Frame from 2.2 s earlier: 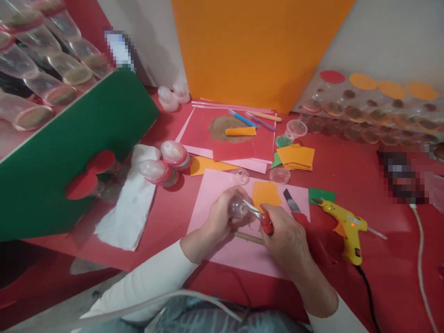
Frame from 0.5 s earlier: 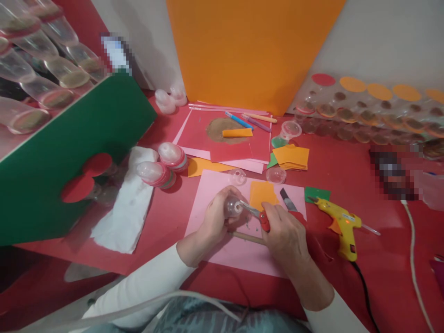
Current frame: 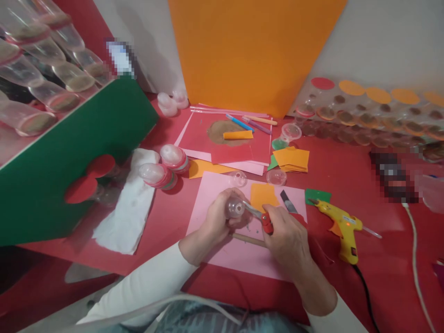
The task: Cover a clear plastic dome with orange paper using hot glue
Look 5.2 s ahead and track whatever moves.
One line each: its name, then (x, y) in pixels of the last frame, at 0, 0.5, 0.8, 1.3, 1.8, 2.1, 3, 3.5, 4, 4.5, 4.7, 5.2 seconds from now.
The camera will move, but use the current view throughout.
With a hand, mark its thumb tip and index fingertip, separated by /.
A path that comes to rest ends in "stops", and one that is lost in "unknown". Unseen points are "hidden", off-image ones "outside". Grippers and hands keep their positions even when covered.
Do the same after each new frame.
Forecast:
clear plastic dome: (235, 208) (233, 207) (235, 209) (233, 208) (234, 207) (233, 207) (232, 207) (240, 214) (232, 209) (233, 207) (238, 211) (225, 198)
red-handled snips: (266, 222) (265, 223) (265, 223) (264, 222) (265, 222) (264, 224) (265, 222) (265, 221) (265, 222) (264, 223) (262, 221) (278, 219)
left hand: (238, 192)/(241, 202) (237, 188)/(238, 201) (239, 192)/(240, 204) (237, 195)/(238, 203) (237, 196)/(239, 204) (238, 193)/(241, 203) (237, 193)/(240, 203) (242, 195)/(244, 208) (238, 189)/(240, 206) (237, 190)/(237, 204) (242, 194)/(242, 207) (227, 178)/(232, 192)
right hand: (267, 213)/(261, 209) (267, 213)/(261, 209) (267, 212)/(262, 211) (264, 211)/(262, 213) (265, 211)/(262, 213) (264, 213)/(261, 217) (266, 211)/(261, 211) (267, 212)/(261, 213) (266, 212)/(260, 211) (266, 212)/(262, 218) (265, 213)/(260, 221) (270, 220)/(272, 196)

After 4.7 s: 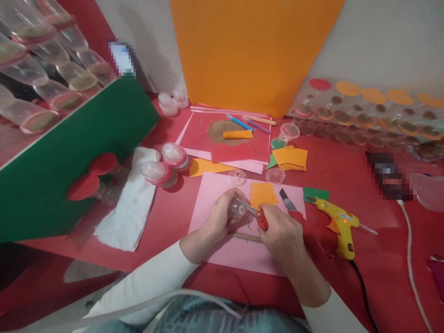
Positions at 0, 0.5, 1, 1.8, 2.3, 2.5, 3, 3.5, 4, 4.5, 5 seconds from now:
clear plastic dome: (237, 208) (225, 195) (224, 191) (224, 192) (226, 192) (230, 193) (232, 191) (235, 192) stops
red-handled snips: (262, 218) (277, 216) (248, 254) stops
wooden-handled craft knife: (248, 237) (248, 237) (248, 237) (247, 232) (259, 209) (253, 207) (249, 204) (252, 203) stops
left hand: (241, 191)/(241, 204) (227, 176)/(232, 189) (225, 169)/(238, 175) (227, 178)/(236, 182) (229, 180)/(233, 182) (233, 181)/(233, 182) (232, 177)/(233, 182) (235, 179)/(236, 185) (238, 181)/(237, 186) (235, 181)/(235, 184) (239, 181)/(239, 186)
right hand: (264, 210)/(259, 218) (269, 217)/(271, 194) (252, 249)/(246, 225) (254, 229)/(249, 234) (267, 216)/(260, 213) (257, 215)/(247, 211) (251, 215)/(242, 213) (253, 214)/(243, 208) stops

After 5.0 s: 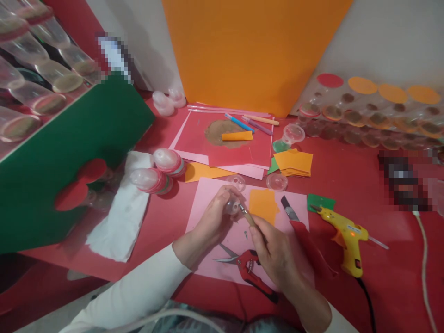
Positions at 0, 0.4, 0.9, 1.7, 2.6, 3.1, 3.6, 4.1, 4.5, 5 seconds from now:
clear plastic dome: (232, 204) (233, 206) (232, 204) (233, 207) (232, 207) (232, 207) (233, 209) (232, 206) (244, 217) (248, 220)
wooden-handled craft knife: (252, 222) (252, 222) (254, 223) (252, 222) (255, 222) (252, 222) (252, 224) (261, 223) (270, 223) (271, 218)
left hand: (236, 190)/(237, 195) (237, 191)/(239, 197) (233, 191)/(242, 189) (238, 194)/(238, 197) (237, 192)/(239, 196) (236, 191)/(239, 198) (240, 197)/(241, 202) (235, 197)/(242, 195) (255, 228)/(250, 208) (258, 233)/(259, 213)
right hand: (254, 225)/(241, 219) (255, 226)/(242, 219) (256, 226)/(244, 222) (255, 227)/(242, 220) (253, 226)/(244, 228) (253, 226)/(242, 221) (253, 227)/(244, 231) unknown

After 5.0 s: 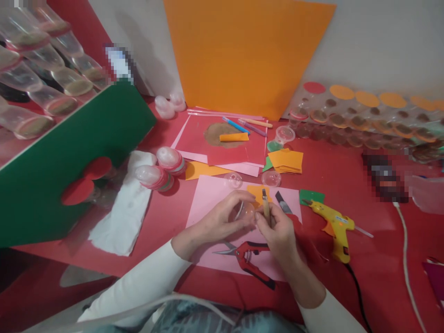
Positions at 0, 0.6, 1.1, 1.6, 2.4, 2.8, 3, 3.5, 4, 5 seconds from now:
clear plastic dome: (245, 212) (245, 212) (243, 208) (242, 212) (244, 211) (241, 207) (243, 207) (244, 212) (244, 212) (227, 197)
wooden-handled craft knife: (266, 210) (269, 212) (265, 213) (266, 216) (266, 215) (270, 213) (266, 212) (264, 214) (265, 215) (248, 228)
left hand: (254, 222)/(255, 205) (255, 221)/(251, 206) (257, 216)/(247, 207) (257, 224)/(249, 212) (257, 220)/(249, 211) (252, 215)/(245, 205) (256, 219)/(247, 206) (259, 225)/(247, 208) (257, 223)/(249, 209) (240, 212)/(232, 183)
right hand: (257, 214)/(260, 222) (259, 214)/(261, 222) (255, 211)/(263, 224) (255, 216)/(264, 228) (257, 216)/(266, 224) (259, 210)/(260, 221) (257, 210)/(257, 217) (259, 214)/(264, 224) (260, 213)/(265, 226) (251, 226)/(241, 224)

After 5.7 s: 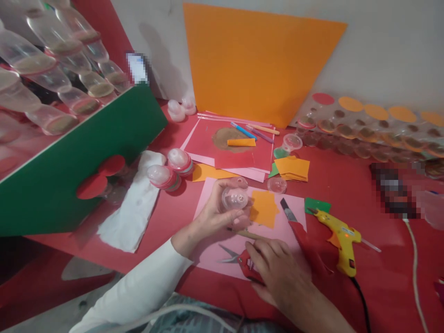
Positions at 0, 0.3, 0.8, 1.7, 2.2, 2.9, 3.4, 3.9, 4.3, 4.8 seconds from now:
clear plastic dome: (234, 198) (232, 198) (232, 195) (239, 201) (239, 202) (238, 204) (239, 203) (238, 207) stops
red-handled snips: (248, 263) (279, 273) (266, 232) (264, 235) (263, 238) (264, 240) stops
left hand: (246, 213)/(236, 191) (247, 209)/(237, 188) (245, 201)/(239, 185) (238, 208)/(245, 191) (243, 211)/(244, 195) (239, 216)/(244, 198) (238, 217)/(243, 198) (240, 218)/(247, 203) (241, 221)/(245, 207) (239, 212)/(249, 203)
right hand: (249, 276)/(243, 248) (282, 294)/(265, 256) (257, 243)/(248, 230) (254, 247)/(247, 241) (250, 248)/(250, 243) (254, 248)/(251, 243) (252, 250)/(247, 243) stops

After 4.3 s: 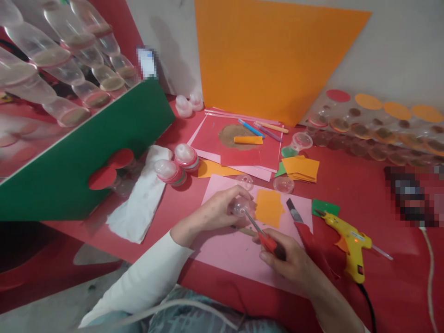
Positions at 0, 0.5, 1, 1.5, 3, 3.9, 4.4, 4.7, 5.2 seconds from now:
clear plastic dome: (239, 205) (241, 203) (241, 204) (242, 205) (238, 196) (236, 196) (241, 199) stops
red-handled snips: (268, 242) (269, 241) (269, 242) (270, 244) (271, 235) (273, 228) (274, 231) (272, 231) (277, 227)
left hand: (245, 219)/(250, 205) (244, 210)/(254, 201) (244, 212)/(255, 203) (246, 213)/(256, 205) (244, 205)/(247, 187) (246, 208)/(243, 187) (237, 211)/(252, 190) (233, 212)/(251, 191) (248, 216)/(251, 190)
right hand: (257, 253)/(252, 245) (257, 251)/(250, 242) (264, 257)/(254, 248) (263, 259)/(253, 249) (275, 238)/(263, 218) (274, 232)/(268, 211) (275, 233)/(266, 213) (273, 234)/(264, 214) (276, 229)/(269, 213)

